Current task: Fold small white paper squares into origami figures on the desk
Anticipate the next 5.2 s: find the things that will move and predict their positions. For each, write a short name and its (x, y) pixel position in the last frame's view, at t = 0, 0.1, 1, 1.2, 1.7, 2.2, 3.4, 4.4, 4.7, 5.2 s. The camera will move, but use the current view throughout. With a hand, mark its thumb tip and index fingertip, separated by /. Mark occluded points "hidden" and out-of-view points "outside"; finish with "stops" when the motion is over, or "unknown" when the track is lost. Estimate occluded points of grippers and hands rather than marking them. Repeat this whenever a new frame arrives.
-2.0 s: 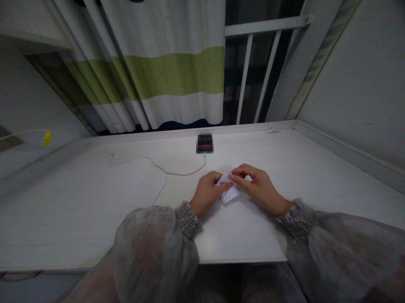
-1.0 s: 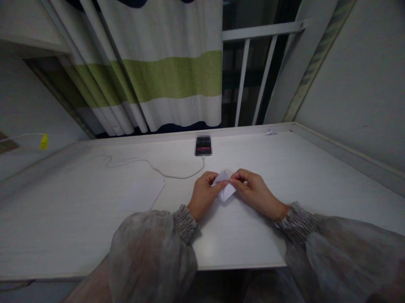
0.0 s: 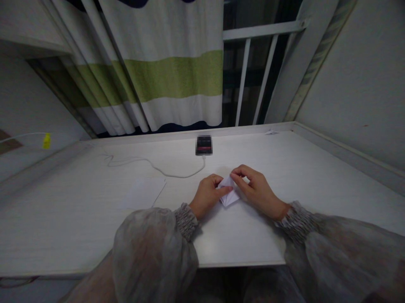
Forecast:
folded white origami paper: (228, 192) (229, 192) (229, 194) (229, 193) (231, 189) (232, 188) (225, 182) (226, 181) (226, 181) (229, 190)
left hand: (232, 187)/(227, 188) (232, 188)/(227, 188) (231, 191)/(230, 189) (234, 193)/(232, 186) (235, 190)/(232, 181) (234, 189)/(231, 183) (225, 182)/(222, 174) (226, 180)/(220, 171) (228, 184)/(226, 169) (231, 190)/(230, 181)
right hand: (232, 176)/(231, 179) (233, 175)/(232, 179) (227, 186)/(230, 188) (228, 186)/(229, 189) (231, 185)/(229, 183) (233, 182)/(231, 182) (236, 181)/(228, 181) (231, 182)/(232, 171) (234, 179)/(232, 179) (235, 181)/(229, 182)

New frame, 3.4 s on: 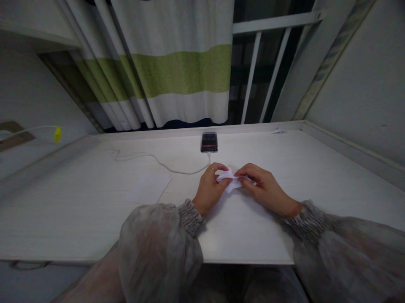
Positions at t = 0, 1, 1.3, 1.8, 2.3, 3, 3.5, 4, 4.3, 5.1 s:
folded white origami paper: (231, 179) (232, 178) (232, 179) (234, 187) (234, 189) (234, 188) (234, 184) (235, 188) stops
left hand: (230, 179)/(228, 171) (232, 178)/(226, 168) (234, 181)/(232, 166) (237, 188)/(235, 179) (236, 190)/(236, 181) (235, 189)/(233, 181) (235, 184)/(236, 177) (236, 185)/(234, 180) stops
right hand: (242, 179)/(234, 179) (237, 180)/(239, 168) (240, 177)/(238, 176) (241, 179)/(235, 179) (244, 178)/(239, 180) (247, 170)/(239, 169) (235, 176)/(236, 179) (236, 178)/(238, 184) (238, 176)/(236, 182) (239, 175)/(235, 182)

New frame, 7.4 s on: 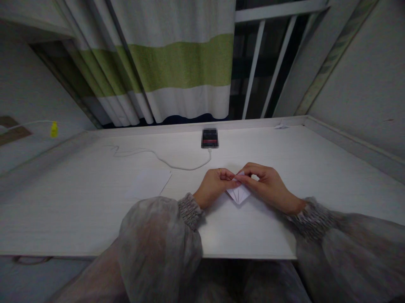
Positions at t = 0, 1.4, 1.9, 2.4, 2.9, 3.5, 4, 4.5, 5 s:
folded white origami paper: (239, 190) (239, 182) (234, 185) stops
left hand: (244, 184)/(236, 181) (241, 192)/(231, 175) (227, 186)/(226, 175) (230, 186)/(234, 190) (232, 190)/(232, 191) (231, 189)/(230, 191) (230, 188)/(229, 192) (229, 188)/(229, 190) (240, 199)/(234, 189)
right hand: (237, 177)/(237, 182) (241, 166)/(251, 175) (241, 178)/(244, 178) (242, 180)/(236, 181) (240, 189)/(232, 181) (250, 185)/(241, 178) (255, 178)/(247, 173) (238, 193)/(226, 185) (243, 194)/(230, 186)

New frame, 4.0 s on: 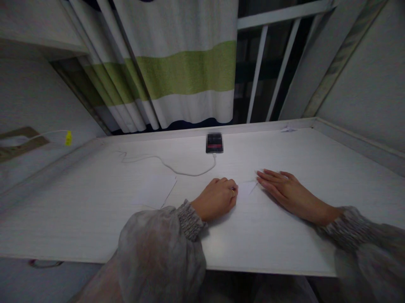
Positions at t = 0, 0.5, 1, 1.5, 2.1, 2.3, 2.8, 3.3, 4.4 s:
left hand: (237, 195)/(236, 198) (236, 195)/(236, 196) (248, 207)/(241, 196) (232, 203)/(237, 199) (231, 199)/(237, 199) (230, 198)/(236, 199) (233, 203)/(236, 199) (235, 202)/(240, 190) (236, 183)/(236, 181)
right hand: (264, 183)/(255, 178) (246, 200)/(232, 191) (251, 201)/(236, 192) (255, 202)/(238, 189) (254, 208)/(239, 195) (253, 201)/(241, 196) (253, 198)/(245, 189) (254, 195)/(245, 191) (248, 176)/(244, 183)

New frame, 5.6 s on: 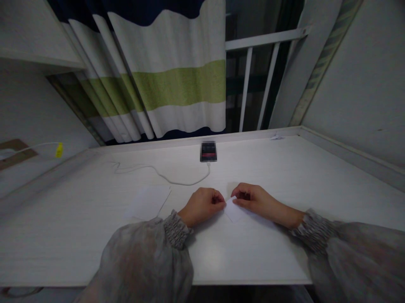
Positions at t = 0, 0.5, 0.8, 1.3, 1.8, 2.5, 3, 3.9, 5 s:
left hand: (224, 204)/(224, 206) (227, 207)/(226, 203) (227, 208)/(226, 205) (225, 206)/(228, 206) (222, 209)/(233, 209) (223, 208)/(231, 208) (220, 207)/(227, 207) (223, 208)/(226, 210) (222, 211)/(223, 213)
right hand: (234, 201)/(233, 200) (234, 199)/(233, 203) (235, 203)/(229, 202) (240, 206)/(230, 209) (241, 207)/(235, 209) (243, 208)/(236, 210) (245, 207)/(228, 203) (244, 209)/(230, 210) (245, 211)/(228, 211)

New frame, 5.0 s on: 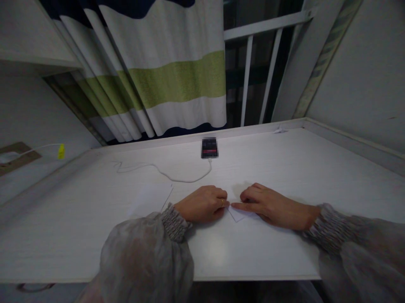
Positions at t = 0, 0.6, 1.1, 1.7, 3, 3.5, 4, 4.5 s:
left hand: (224, 208)/(226, 209) (222, 211)/(224, 213) (220, 209)/(224, 211) (225, 211)/(228, 210) (230, 218)/(231, 207) (234, 221)/(229, 209) (235, 220)/(230, 208) (241, 221)/(243, 206)
right hand: (248, 207)/(230, 208) (244, 210)/(232, 210) (247, 210)/(232, 211) (246, 209)/(231, 211) (246, 211)/(233, 207) (245, 211)/(234, 208) (252, 209)/(244, 207) (250, 209)/(243, 207)

